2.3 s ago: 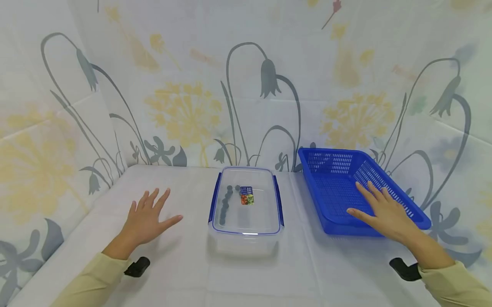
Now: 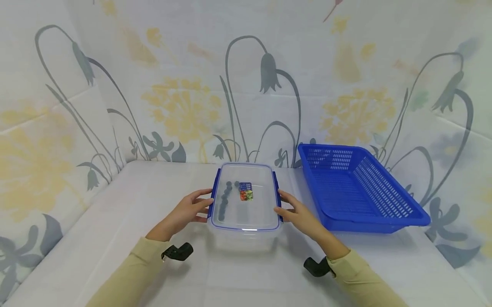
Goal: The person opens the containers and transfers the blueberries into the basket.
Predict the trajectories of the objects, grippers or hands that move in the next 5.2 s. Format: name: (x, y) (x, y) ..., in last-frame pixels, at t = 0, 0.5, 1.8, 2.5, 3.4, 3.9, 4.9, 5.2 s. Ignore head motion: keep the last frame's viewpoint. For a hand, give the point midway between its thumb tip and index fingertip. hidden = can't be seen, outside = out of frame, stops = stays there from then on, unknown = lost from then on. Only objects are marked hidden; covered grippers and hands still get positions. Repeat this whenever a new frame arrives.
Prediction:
left hand: (215, 194) (213, 194) (220, 211) (220, 212) (220, 214) (220, 208) stops
right hand: (278, 199) (277, 199) (279, 196) (286, 200) (278, 214) (278, 209) (277, 206) (277, 205)

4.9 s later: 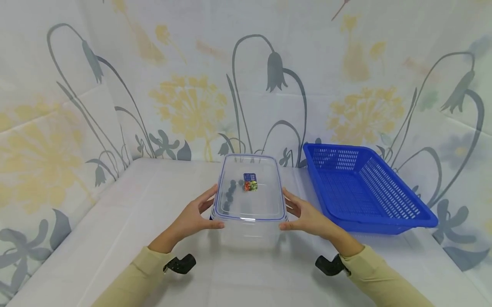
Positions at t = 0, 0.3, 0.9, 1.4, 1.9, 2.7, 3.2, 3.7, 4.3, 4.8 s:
clear lid with blue trim and label: (250, 188) (249, 187) (237, 163) (206, 158) (174, 165) (158, 191) (160, 202) stops
left hand: (224, 203) (223, 203) (208, 176) (176, 171) (139, 181) (124, 203) (133, 214) unknown
right hand: (282, 205) (282, 204) (272, 183) (240, 181) (204, 188) (182, 214) (183, 224) (181, 215) (215, 189) (236, 179)

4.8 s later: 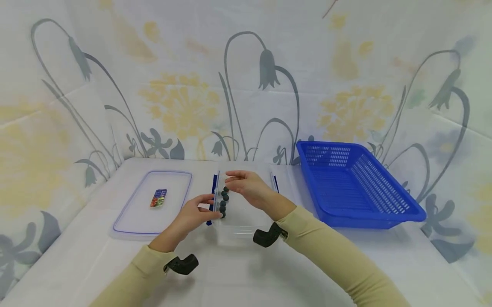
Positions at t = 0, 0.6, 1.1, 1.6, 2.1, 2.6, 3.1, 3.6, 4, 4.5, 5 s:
clear container with blue latches: (245, 207) (255, 209) stops
blueberry: (239, 186) (239, 186) (239, 186) (239, 186) (247, 186) (257, 159) (291, 157) (320, 160) (330, 167) (325, 184) (325, 184)
left hand: (220, 203) (231, 208) stops
right hand: (229, 178) (244, 169) (246, 181) (252, 189) (249, 190) (259, 163) (294, 160) (322, 161) (331, 169) (338, 174) (322, 156)

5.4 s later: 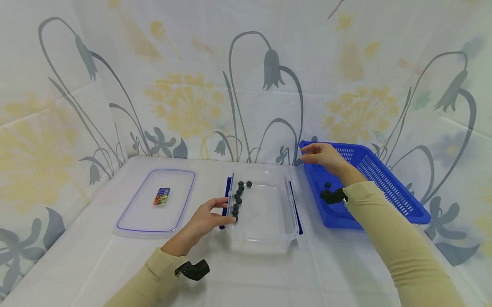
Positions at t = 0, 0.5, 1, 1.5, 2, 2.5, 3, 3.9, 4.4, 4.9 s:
blueberry: (235, 218) (235, 218) (235, 218) (235, 218) (235, 218) (238, 215) (249, 192) (304, 169) (334, 172) (335, 194)
right hand: (303, 155) (275, 159) (250, 171) (238, 199) (241, 216) (240, 218) (252, 193) (306, 171) (335, 174) (345, 176)

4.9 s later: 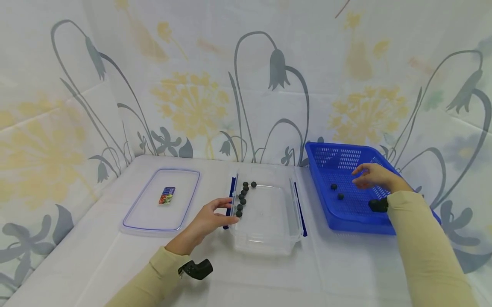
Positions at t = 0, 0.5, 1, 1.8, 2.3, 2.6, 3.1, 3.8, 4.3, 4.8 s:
blueberry: (239, 214) (239, 214) (239, 214) (239, 214) (239, 214) (239, 214) (242, 211) (260, 187) (285, 170) (319, 169)
right hand: (352, 178) (319, 165) (287, 169) (248, 187) (244, 207) (245, 212) (246, 211) (265, 187) (289, 170) (322, 172)

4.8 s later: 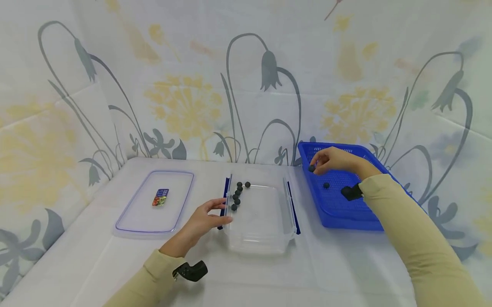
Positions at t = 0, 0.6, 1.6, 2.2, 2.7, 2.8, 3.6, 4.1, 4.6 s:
blueberry: (311, 168) (339, 180) hidden hidden hidden hidden hidden hidden hidden
right hand: (315, 171) (341, 181) (323, 169) (290, 164) (267, 170) (262, 175) (238, 203) stops

